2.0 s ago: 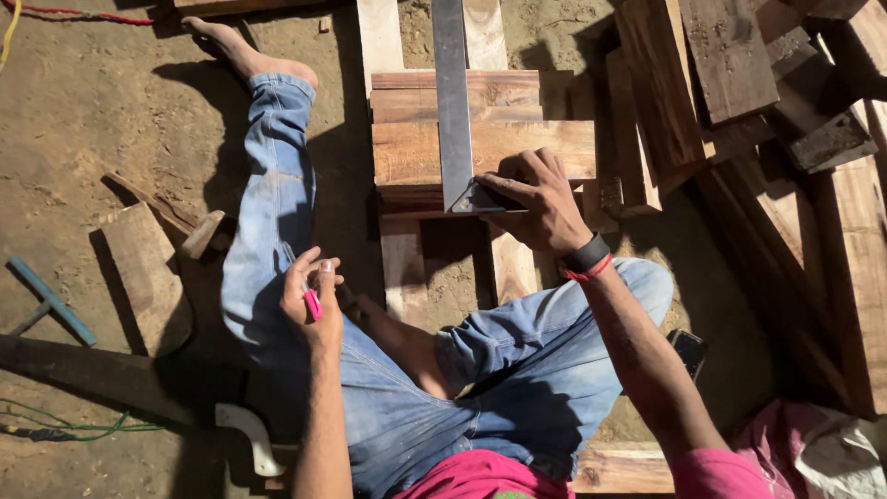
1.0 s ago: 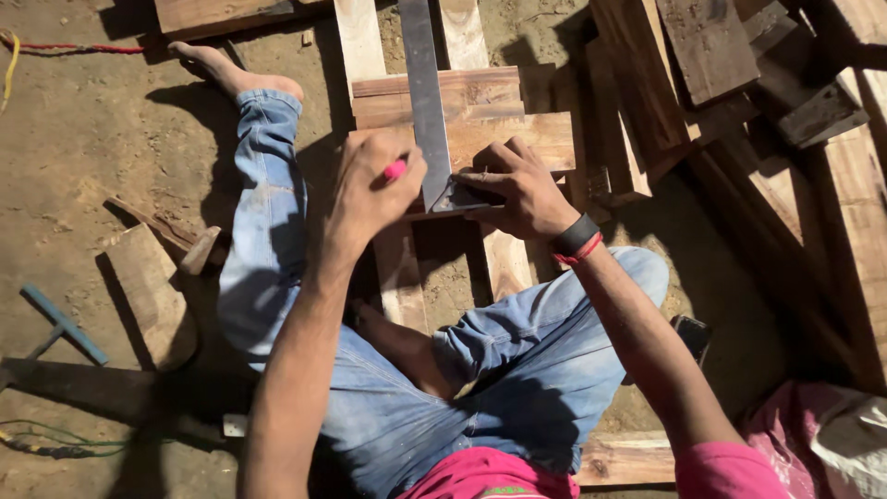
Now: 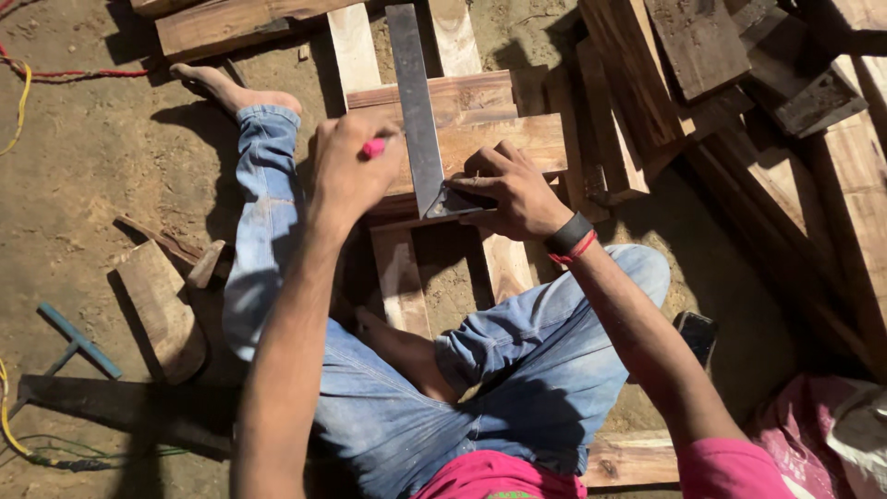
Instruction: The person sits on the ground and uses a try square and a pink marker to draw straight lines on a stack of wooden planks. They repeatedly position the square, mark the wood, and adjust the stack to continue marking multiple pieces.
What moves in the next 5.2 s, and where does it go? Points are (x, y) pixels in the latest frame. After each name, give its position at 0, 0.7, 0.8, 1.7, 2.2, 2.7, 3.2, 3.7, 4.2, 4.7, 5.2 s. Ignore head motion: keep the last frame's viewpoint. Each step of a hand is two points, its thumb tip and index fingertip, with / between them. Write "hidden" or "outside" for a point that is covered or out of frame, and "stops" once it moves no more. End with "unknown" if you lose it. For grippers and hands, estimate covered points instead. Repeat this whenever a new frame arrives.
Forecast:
metal try square: (423, 143) (422, 139) (429, 147) (443, 140) (461, 129) stops
pink marker pen: (376, 147) (360, 256) (390, 272) (513, 262) (512, 260) (513, 262) (518, 263) (577, 169) (527, 167) (533, 182) (518, 128)
left hand: (395, 144)/(401, 141) (405, 239)/(400, 215) (425, 268)/(414, 233) (453, 258)/(445, 214) (448, 225)/(448, 186) (448, 227)/(447, 186) (448, 225)/(452, 185) (447, 225)/(451, 186) (437, 219)/(451, 185) (445, 220)/(452, 184) (435, 219)/(446, 186)
right hand: (466, 222)/(451, 183) (461, 221)/(454, 179) (462, 246)/(461, 196) (499, 264)/(488, 257) (504, 261)/(494, 255) (505, 263)/(494, 258) (510, 263)/(499, 258) (551, 177)/(557, 160) (508, 166)/(504, 144) (516, 185)/(510, 168) (499, 133)/(497, 115)

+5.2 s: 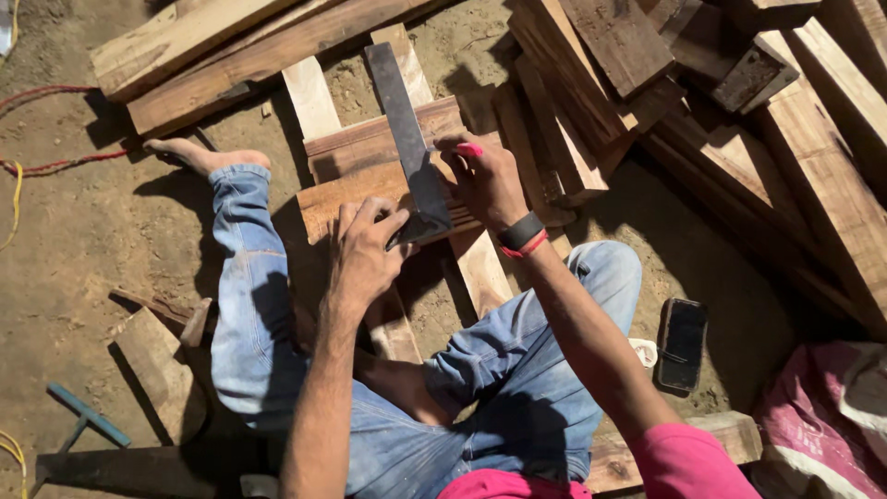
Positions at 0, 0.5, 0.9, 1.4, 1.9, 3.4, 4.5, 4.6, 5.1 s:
metal try square: (413, 157) (414, 157) (413, 155) (414, 156) (369, 184) (293, 287) (437, 157) stops
pink marker pen: (463, 150) (489, 173) (469, 161) (468, 175) (479, 172) (631, 122) (563, 213) stops
short reddish-brown wooden plank: (405, 184) (405, 184) (405, 184) (405, 184) (403, 188) (518, 155) (414, 189) stops
left hand: (402, 247)/(407, 214) (405, 246)/(409, 214) (399, 246)/(407, 215) (401, 245)/(408, 215) (391, 275)/(375, 243) (344, 344)/(316, 329) (430, 249)/(431, 213) stops
right hand: (446, 157)/(440, 142) (468, 182)/(463, 174) (453, 167)/(448, 155) (454, 180)/(446, 165) (484, 191)/(480, 169) (597, 169)/(619, 92) (558, 209)/(545, 193) stops

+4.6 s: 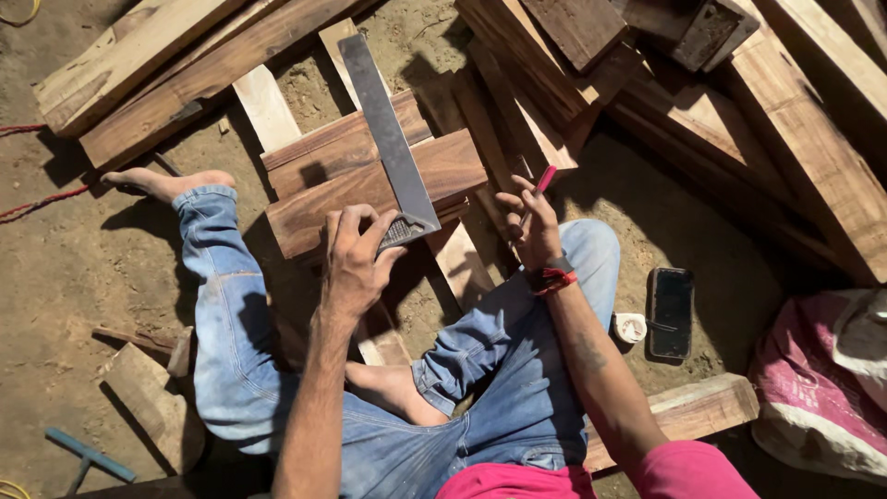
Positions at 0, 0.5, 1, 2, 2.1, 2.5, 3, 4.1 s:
metal try square: (395, 155) (395, 154) (395, 155) (395, 153) (395, 154) (395, 151) (345, 149) (392, 154)
pink marker pen: (538, 195) (544, 196) (561, 186) (466, 183) (461, 173) (473, 198) (495, 185) (545, 214)
left hand: (402, 249)/(396, 213) (403, 250)/(396, 214) (403, 250)/(396, 212) (396, 246)/(397, 210) (397, 248)/(396, 211) (402, 250)/(397, 210) (375, 250)/(361, 216) (403, 253)/(396, 215)
right hand: (530, 190)/(516, 175) (530, 193)/(520, 176) (560, 174)/(532, 167) (437, 182)/(429, 168) (433, 176)/(426, 161) (449, 202)/(437, 188) (497, 211)/(484, 191) (531, 222)/(515, 222)

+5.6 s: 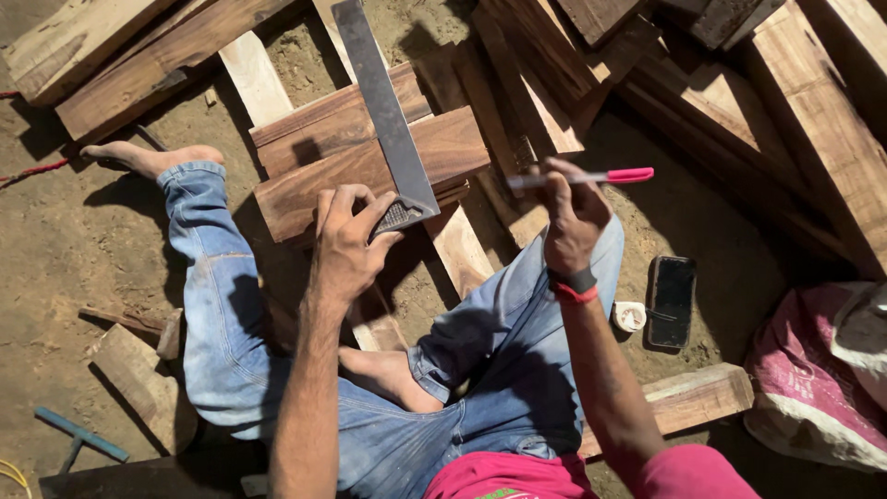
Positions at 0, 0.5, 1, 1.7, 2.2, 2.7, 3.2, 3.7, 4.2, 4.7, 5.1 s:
metal try square: (391, 132) (389, 130) (392, 134) (391, 130) (394, 133) (410, 201) (402, 251) (349, 135) (354, 152) stops
pink marker pen: (585, 177) (450, 120) (465, 145) (473, 162) (498, 184) (414, 241) (336, 273) (278, 335) (279, 341) (278, 327) (253, 269)
left hand: (398, 237)/(393, 197) (394, 230)/(392, 194) (395, 235)/(393, 195) (397, 235)/(394, 194) (400, 233)/(392, 194) (451, 300)/(420, 266) (330, 271)/(346, 267) (257, 326)/(286, 318) (262, 333)/(288, 324) (281, 314)/(295, 305) (274, 252)/(286, 242)
right hand: (548, 180)/(542, 165) (426, 131)/(420, 113) (439, 156)/(431, 150) (447, 176)/(442, 168) (474, 213)/(467, 194) (425, 301)/(420, 257) (425, 333)/(428, 297) (416, 216)/(391, 179) (426, 218)/(389, 185) stops

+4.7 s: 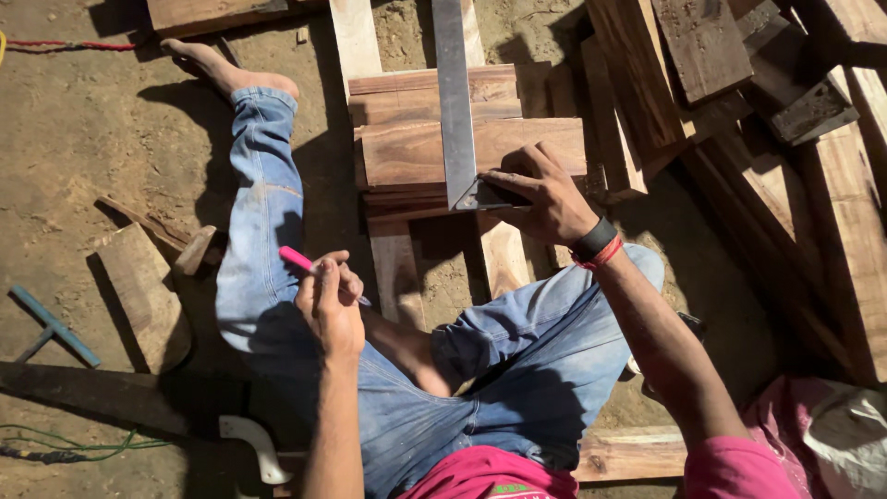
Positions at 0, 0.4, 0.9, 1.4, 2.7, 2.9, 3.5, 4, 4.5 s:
metal try square: (456, 132) (457, 131) (456, 131) (456, 128) (456, 131) (454, 130) (673, 215) (681, 235) (603, 158)
pink marker pen: (319, 274) (329, 208) (424, 150) (419, 128) (420, 170) (413, 207) (392, 138) (406, 238) (336, 266)
short reddish-brown wooden plank: (471, 152) (471, 152) (471, 152) (471, 152) (471, 152) (471, 152) (470, 154) (492, 192) (481, 159)
left hand: (326, 263)/(340, 258) (356, 198)/(367, 193) (446, 130)/(440, 134) (437, 126)/(428, 151) (443, 150)/(438, 146) (433, 195)/(434, 187) (409, 203)/(405, 120) (462, 267)/(418, 214) (376, 265)/(339, 242)
right hand: (501, 214)/(481, 172) (502, 214)/(479, 173) (496, 213)/(476, 174) (495, 214)/(476, 174) (493, 216)/(475, 176) (493, 214)/(476, 173) (660, 297)/(655, 268) (644, 327)/(651, 290) (579, 240)/(595, 214)

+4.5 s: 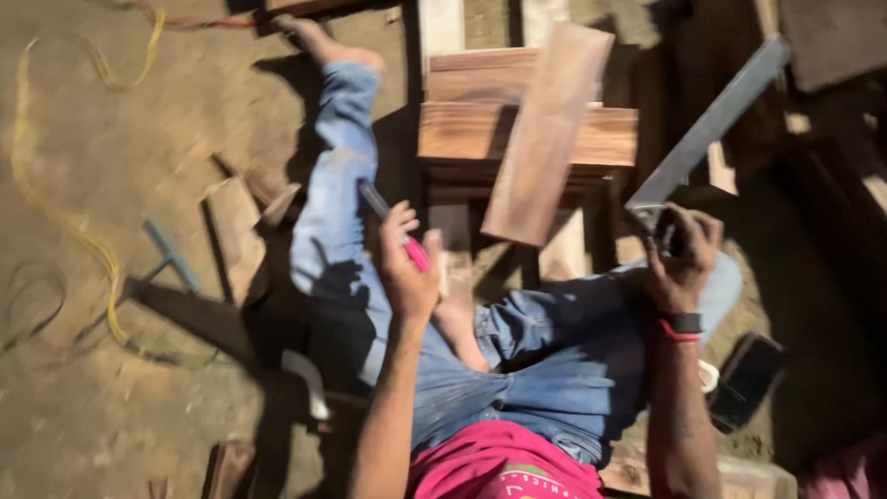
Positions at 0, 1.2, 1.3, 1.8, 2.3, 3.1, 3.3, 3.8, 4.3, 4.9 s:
metal try square: (689, 150) (638, 233) stops
pink marker pen: (398, 231) (302, 279) (320, 271) (569, 282) (479, 124) (436, 129) (437, 126) (459, 183) (465, 272) (457, 275)
short reddish-brown wooden plank: (549, 134) (549, 134) (549, 134) (549, 134) (549, 134) (549, 134) (549, 134) (549, 134) (569, 138) (638, 164)
small blue and white tape measure: (707, 376) (702, 381) (701, 378) (596, 278) (472, 137) (417, 110) (418, 108) (453, 171) (455, 267) (449, 268)
left hand: (434, 235)/(402, 209) (333, 280)/(326, 276) (348, 267)/(340, 269) (608, 327)/(592, 244) (491, 144)/(488, 118) (425, 141)/(439, 101) (426, 139)/(438, 101) (465, 187)/(458, 120) (461, 275)/(451, 248) (445, 273)/(445, 256)
right hand: (651, 237)/(673, 211) (685, 379)/(714, 351) (679, 380)/(705, 354) (609, 300)/(613, 259) (592, 151)/(584, 160) (578, 142)/(582, 164) (579, 143)/(581, 166) (591, 169)/(582, 168) (568, 204)/(548, 185) (604, 234)/(574, 203)

